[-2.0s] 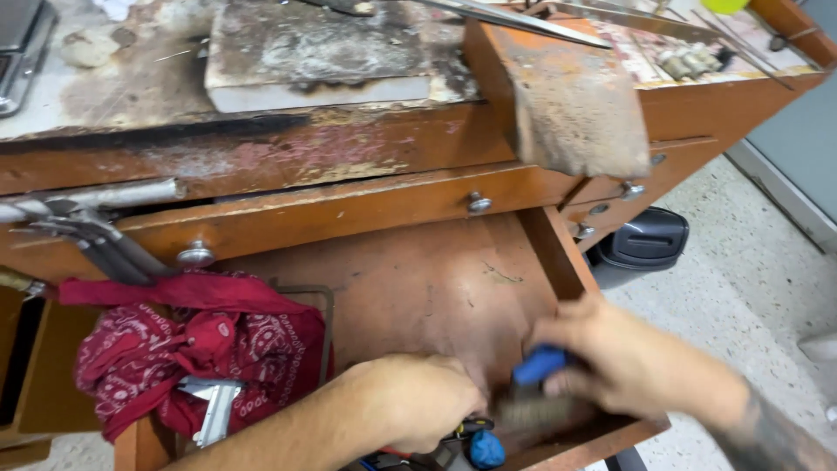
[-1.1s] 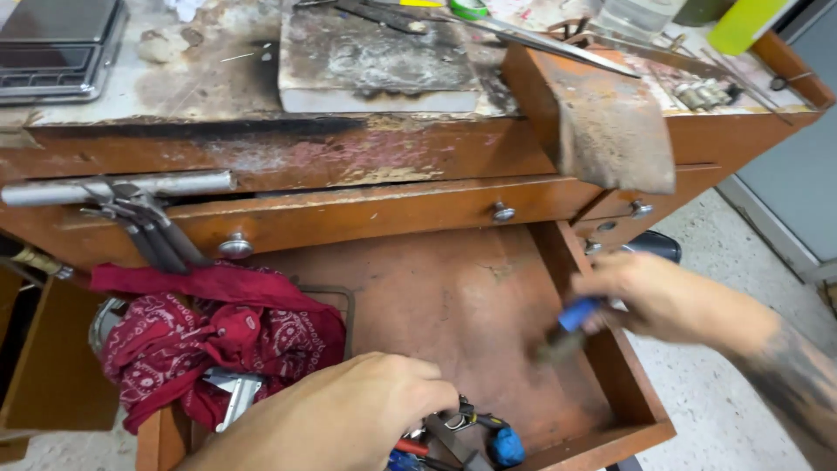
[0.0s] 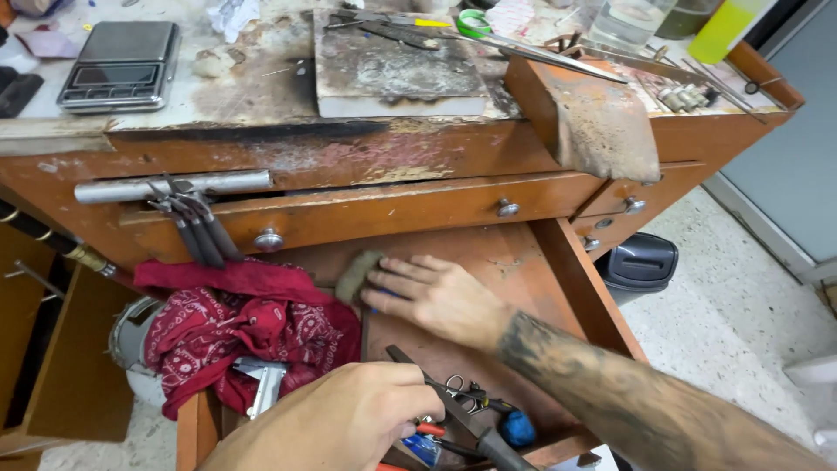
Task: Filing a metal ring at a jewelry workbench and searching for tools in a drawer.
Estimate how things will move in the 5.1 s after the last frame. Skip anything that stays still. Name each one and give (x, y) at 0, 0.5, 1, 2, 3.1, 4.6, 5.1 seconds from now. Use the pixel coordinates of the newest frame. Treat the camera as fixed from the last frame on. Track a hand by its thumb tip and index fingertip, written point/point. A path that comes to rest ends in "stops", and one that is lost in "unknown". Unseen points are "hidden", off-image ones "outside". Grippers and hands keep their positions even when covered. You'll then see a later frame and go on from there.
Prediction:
blue-handled brush: (362, 281) (433, 244) (450, 246) (516, 239) (494, 305) hidden hidden
jeweler's saw frame: (365, 334) (426, 286) (434, 308) (376, 361) (315, 388) (27, 151) (97, 183)
red bandana: (249, 327) (270, 302) stops
large file with black and yellow handle: (464, 416) (548, 428) stops
square steel block: hidden (455, 342) (453, 376) (350, 360) stops
red-handled pliers: (416, 438) (372, 443) stops
left hand: (424, 451)/(429, 433) (410, 355)/(452, 337) (416, 383)/(444, 389) (377, 431)/(400, 438) (291, 367)/(299, 350) outside (49, 118)/(30, 89)
right hand: (407, 306)/(373, 287) (476, 268)/(439, 236) (495, 276)/(457, 247) (552, 269)/(528, 235) (521, 317)/(513, 262) unknown

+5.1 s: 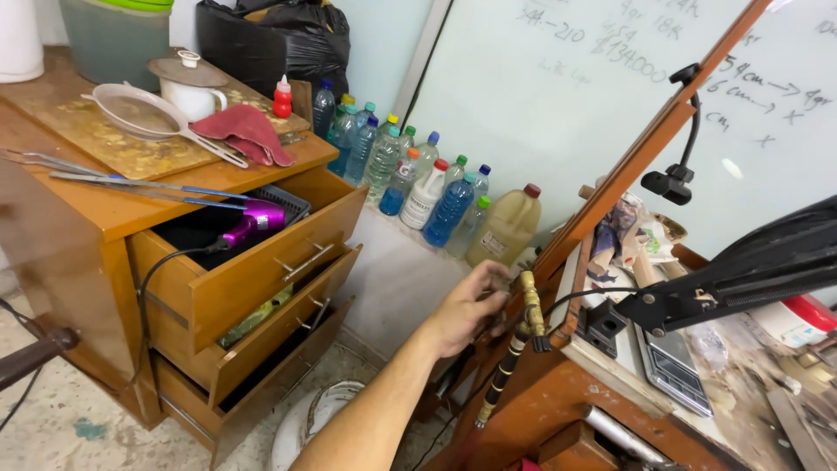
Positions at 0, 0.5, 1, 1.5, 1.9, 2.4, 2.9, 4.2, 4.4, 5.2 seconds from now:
left hand: (507, 295)/(511, 276) (364, 284)/(362, 283) outside outside outside outside outside outside outside outside

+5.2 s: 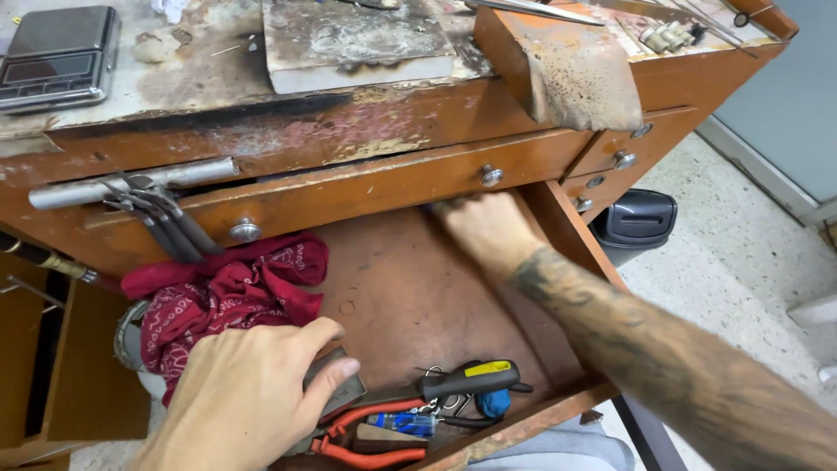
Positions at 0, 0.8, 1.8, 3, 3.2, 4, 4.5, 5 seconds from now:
blue-handled brush: (437, 209) (448, 227) (524, 195) (553, 291) (539, 288) (590, 324) (601, 297) (512, 268)
square steel block: (336, 379) (334, 378) (320, 363) (332, 376) (332, 387) (339, 378) (344, 372) (344, 372)
left hand: (349, 368)/(328, 348) (348, 402)/(336, 378) (366, 422)/(353, 399) (302, 431)/(338, 414) (313, 404)/(336, 382) (420, 356)/(427, 345) (405, 340)/(419, 299) (440, 247)/(463, 237)
right hand: (460, 222)/(440, 208) (481, 253)/(460, 231) (541, 212)/(552, 210) (567, 272)/(545, 267) (558, 276)/(539, 268) (613, 332)/(591, 297) (618, 307)/(600, 276) (535, 268)/(517, 232)

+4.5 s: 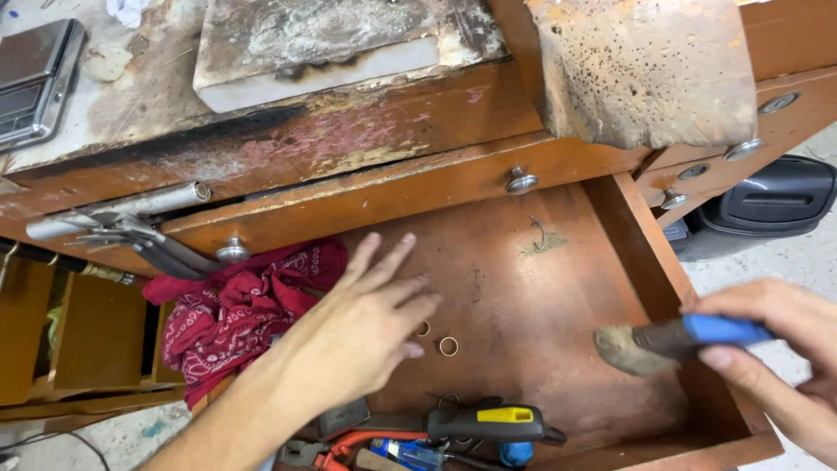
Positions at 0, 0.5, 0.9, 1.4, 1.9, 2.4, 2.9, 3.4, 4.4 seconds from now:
blue-handled brush: (674, 340) (528, 315) (462, 278) (504, 275) (577, 232) (547, 251) (462, 264) (629, 368) (591, 330)
gold ring: (421, 328) hidden hidden hidden hidden hidden hidden (416, 324) (479, 402)
left hand: (420, 357)/(439, 312) (431, 284)/(466, 269) (436, 222)/(520, 220) (371, 228)/(454, 208) (389, 245)/(487, 229) (463, 390)/(501, 323) (477, 355)/(488, 325) (409, 332)/(408, 322) (466, 383)/(501, 326)
right hand: (699, 358)/(677, 311) (559, 320)/(541, 264) (512, 280)/(499, 230) (539, 280)/(547, 219) (573, 254)/(580, 211) (546, 262)/(543, 215) (503, 271)/(493, 199) (647, 380)/(639, 326) (660, 368)/(628, 318)

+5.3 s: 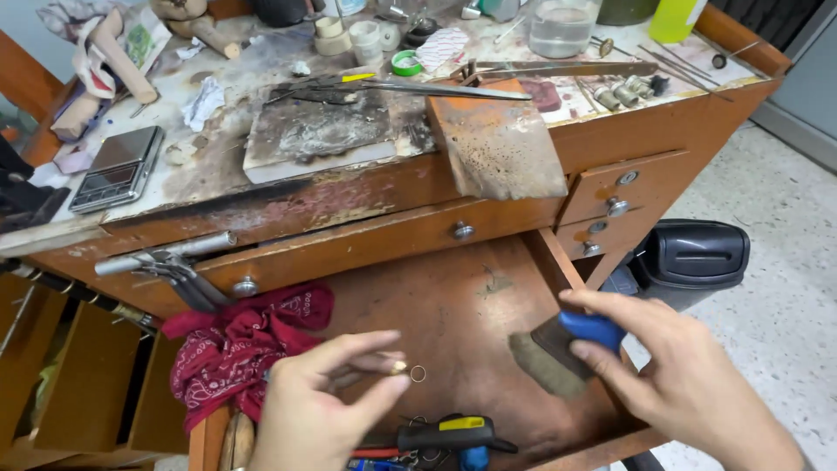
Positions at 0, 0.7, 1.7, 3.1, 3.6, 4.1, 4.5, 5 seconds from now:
blue-handled brush: (565, 349) (600, 372) (570, 363) (516, 307) (524, 326) (585, 370) (579, 363) (563, 344)
gold ring: (399, 366) hidden hidden hidden hidden (430, 367) (456, 388) (464, 391)
gold ring: (417, 374) (417, 374) (457, 353) (451, 375) (455, 407) (442, 363) (456, 373) (476, 388)
left hand: (402, 382)/(397, 336) (387, 378)/(389, 366) (460, 362)/(460, 363) (462, 384)/(451, 388) (467, 430)/(458, 405) (451, 377)/(430, 341) (479, 409)/(439, 340) (470, 397)/(463, 363)
right hand: (580, 351)/(567, 304) (599, 372)/(602, 324) (583, 385)/(573, 340) (553, 333)/(507, 307) (548, 342)/(510, 314) (586, 370)/(578, 326) (512, 392)/(496, 374) (486, 388)/(494, 402)

